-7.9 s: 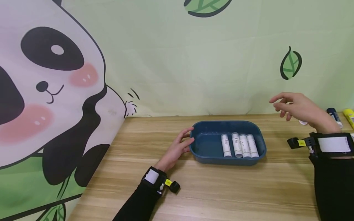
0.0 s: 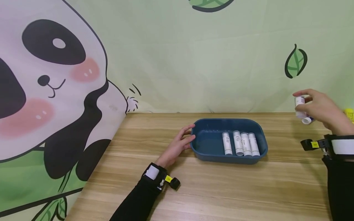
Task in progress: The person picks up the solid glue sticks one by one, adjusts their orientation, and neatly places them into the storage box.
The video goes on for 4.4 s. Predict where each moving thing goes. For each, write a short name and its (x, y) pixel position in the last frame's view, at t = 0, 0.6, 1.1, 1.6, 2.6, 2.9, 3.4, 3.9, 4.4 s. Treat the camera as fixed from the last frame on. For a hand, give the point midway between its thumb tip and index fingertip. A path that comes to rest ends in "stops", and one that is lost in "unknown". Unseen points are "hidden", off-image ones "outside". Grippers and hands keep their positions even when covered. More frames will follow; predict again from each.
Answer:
white glue stick: (300, 107) (292, 108) (282, 110) (279, 110) (268, 112) (267, 112) (261, 114) (258, 115) (257, 116)
right hand: (285, 102) (277, 102) (267, 105) (264, 105) (253, 108) (252, 109) (247, 110) (244, 112) (243, 112)

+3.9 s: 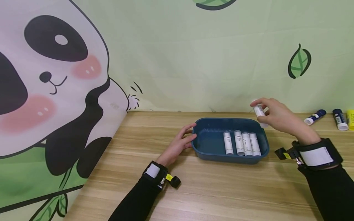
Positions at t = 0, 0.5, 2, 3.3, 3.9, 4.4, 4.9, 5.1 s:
white glue stick: (261, 115) (259, 116) (253, 120) (239, 122) (239, 122) (237, 123) (230, 125) (229, 128)
right hand: (246, 112) (245, 112) (239, 116) (229, 122) (228, 123) (226, 123) (220, 125) (217, 126)

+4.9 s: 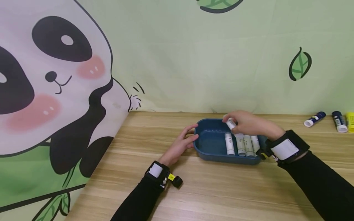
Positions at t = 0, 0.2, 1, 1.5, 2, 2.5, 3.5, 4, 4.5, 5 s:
white glue stick: (232, 126) (230, 129) (225, 133) (223, 146) (225, 147) (226, 147) (225, 147) (225, 147) (224, 144) (224, 144)
right hand: (222, 125) (218, 126) (213, 133) (213, 139) (217, 141) (217, 142) (216, 142) (216, 142) (212, 136) (216, 126)

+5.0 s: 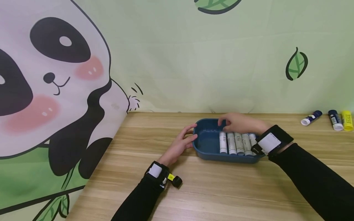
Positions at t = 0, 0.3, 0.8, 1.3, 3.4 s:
right hand: (215, 126) (217, 122) (222, 117) (242, 106) unknown

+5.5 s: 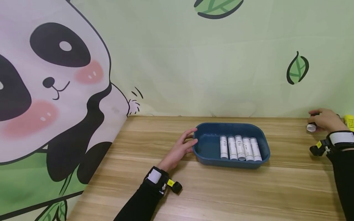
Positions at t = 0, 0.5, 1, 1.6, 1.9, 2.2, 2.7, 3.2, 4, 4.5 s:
navy glue stick with red logo: hidden hidden (303, 118) (295, 119) (292, 119) (289, 117) (282, 115) (275, 112) (269, 113) (266, 115)

